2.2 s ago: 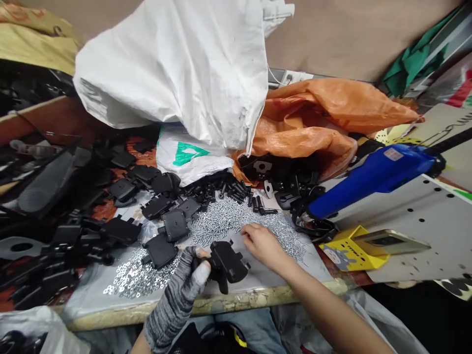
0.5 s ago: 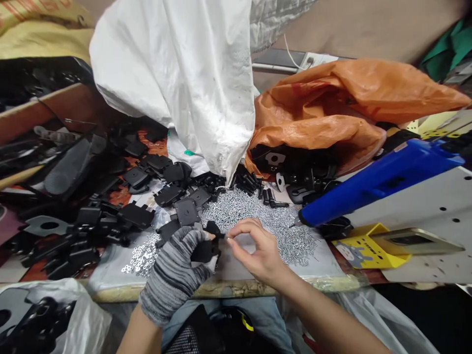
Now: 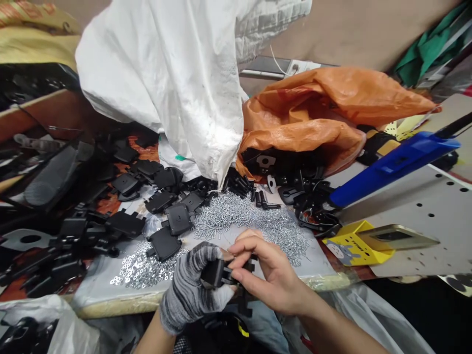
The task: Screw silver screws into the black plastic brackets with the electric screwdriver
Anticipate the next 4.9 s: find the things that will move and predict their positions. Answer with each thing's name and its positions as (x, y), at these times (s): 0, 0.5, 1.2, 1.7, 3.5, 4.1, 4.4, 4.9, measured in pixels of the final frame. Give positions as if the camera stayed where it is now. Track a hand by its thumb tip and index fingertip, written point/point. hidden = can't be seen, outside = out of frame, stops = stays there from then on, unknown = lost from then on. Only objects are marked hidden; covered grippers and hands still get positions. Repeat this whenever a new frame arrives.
blue electric screwdriver: (395, 167) (387, 175) (311, 220) (303, 220) (365, 202) stops
black plastic bracket assembly: (221, 272) (245, 268) (241, 266) (240, 266) (233, 262) (116, 255) (131, 252) (131, 252)
black plastic bracket: (178, 218) (178, 218) (178, 218) (178, 218) (178, 218) (178, 218) (175, 223) (183, 206)
left hand: (232, 276)/(227, 258) (243, 260)/(235, 256) (241, 252)/(233, 256) (240, 250)/(234, 255) (185, 253)/(190, 247) (90, 274)/(81, 268) (175, 234)/(157, 215) (178, 216)/(177, 205)
right hand: (232, 270)/(228, 250) (328, 187)/(350, 180) (239, 234)/(240, 227) (234, 240)/(235, 238) (231, 264)/(228, 242) (198, 218)/(195, 213) (186, 221)/(184, 217) (201, 190)/(201, 188)

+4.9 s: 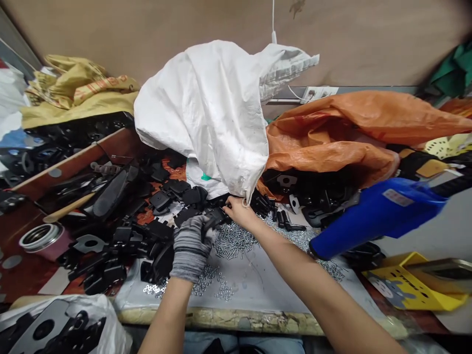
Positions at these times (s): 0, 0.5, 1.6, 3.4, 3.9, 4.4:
blue electric screwdriver: (376, 216) (376, 216) (376, 216) hidden (336, 241) (423, 217)
black plastic bracket: (210, 220) (224, 248) (250, 264) (255, 276) (260, 277) (281, 236)
left hand: (206, 230)/(205, 219) (222, 253)/(217, 238) (255, 279)/(254, 267) (267, 281)/(264, 271) (268, 280)/(258, 265) (259, 254)/(266, 250)
right hand: (225, 206)/(225, 204) (250, 257)/(237, 241) (286, 266)/(272, 251) unknown

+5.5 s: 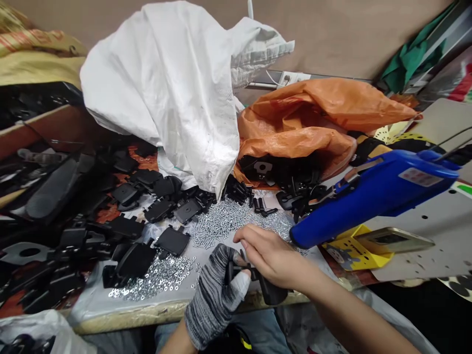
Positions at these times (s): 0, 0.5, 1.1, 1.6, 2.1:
black plastic bracket: (271, 285) (237, 288) (223, 266) (225, 264) (198, 252)
black base with silver plate: (237, 272) (215, 282) (208, 267) (206, 269) (174, 258)
left hand: (244, 268)/(244, 264) (214, 277)/(214, 274) (220, 265)/(216, 253) (216, 273)/(213, 251) (186, 254)/(182, 246)
right hand: (243, 244)/(233, 245) (232, 233)/(226, 232) (220, 253)/(219, 252) (219, 268)/(208, 261) (211, 259)/(205, 255)

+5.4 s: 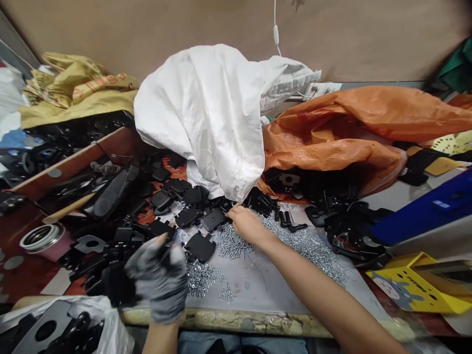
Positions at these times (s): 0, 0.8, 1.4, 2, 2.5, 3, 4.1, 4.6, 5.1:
blue electric screwdriver: (428, 208) (428, 208) (428, 208) (428, 208) (428, 208) (386, 206) (377, 204) (452, 185) (452, 185)
black plastic bracket: (213, 219) (221, 213) (233, 251) (248, 268) (258, 268) (261, 275) (266, 269) (279, 272) (298, 277)
black base with silver plate: (289, 180) (289, 180) (289, 180) (289, 180) (289, 180) (289, 180) (289, 180) (289, 175) (246, 241)
right hand: (235, 219)/(225, 218) (260, 231)/(253, 219) (249, 255)/(239, 236) (287, 260)/(278, 256) (275, 276)/(263, 264) (326, 218)/(344, 195) (325, 243)/(355, 227) (288, 186)/(286, 179) (275, 245)/(267, 236)

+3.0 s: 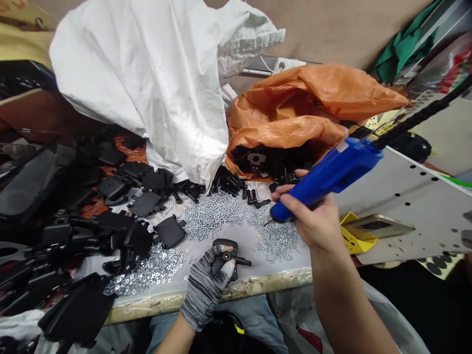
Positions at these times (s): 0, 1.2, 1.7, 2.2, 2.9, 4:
blue electric screwdriver: (328, 179) (321, 176) (382, 149) stops
black plastic bracket: (226, 256) (229, 250) (241, 251) (256, 252) (229, 299) (209, 262)
black base with silver plate: (257, 159) (257, 159) (254, 157) (207, 226) hidden (188, 271)
left hand: (232, 259)/(231, 249) (226, 250)/(225, 234) (229, 242)/(231, 229) (207, 230)/(209, 225) unknown
right hand: (282, 195)/(297, 172) (278, 218)/(303, 200) (253, 168)/(251, 161) (235, 226)/(229, 218) (219, 262)/(208, 252) (200, 266)/(190, 262)

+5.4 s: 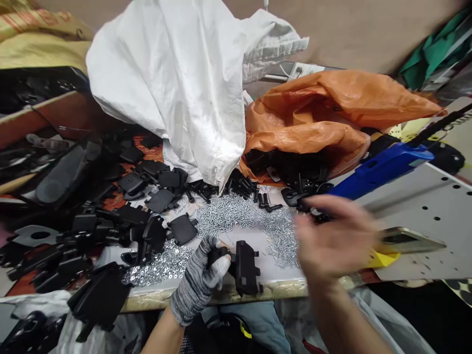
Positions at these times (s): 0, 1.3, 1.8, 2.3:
blue electric screwdriver: (376, 173) (301, 211) (320, 198) hidden
black plastic bracket: (246, 267) (251, 263) (248, 263) outside
black base with silver plate: (221, 260) (229, 255) (227, 258) outside
left hand: (227, 257)/(223, 254) (239, 250)/(234, 254) (238, 251)/(232, 259) outside
right hand: (294, 216)/(327, 204) (242, 227)/(249, 211) (269, 217)/(273, 207) outside

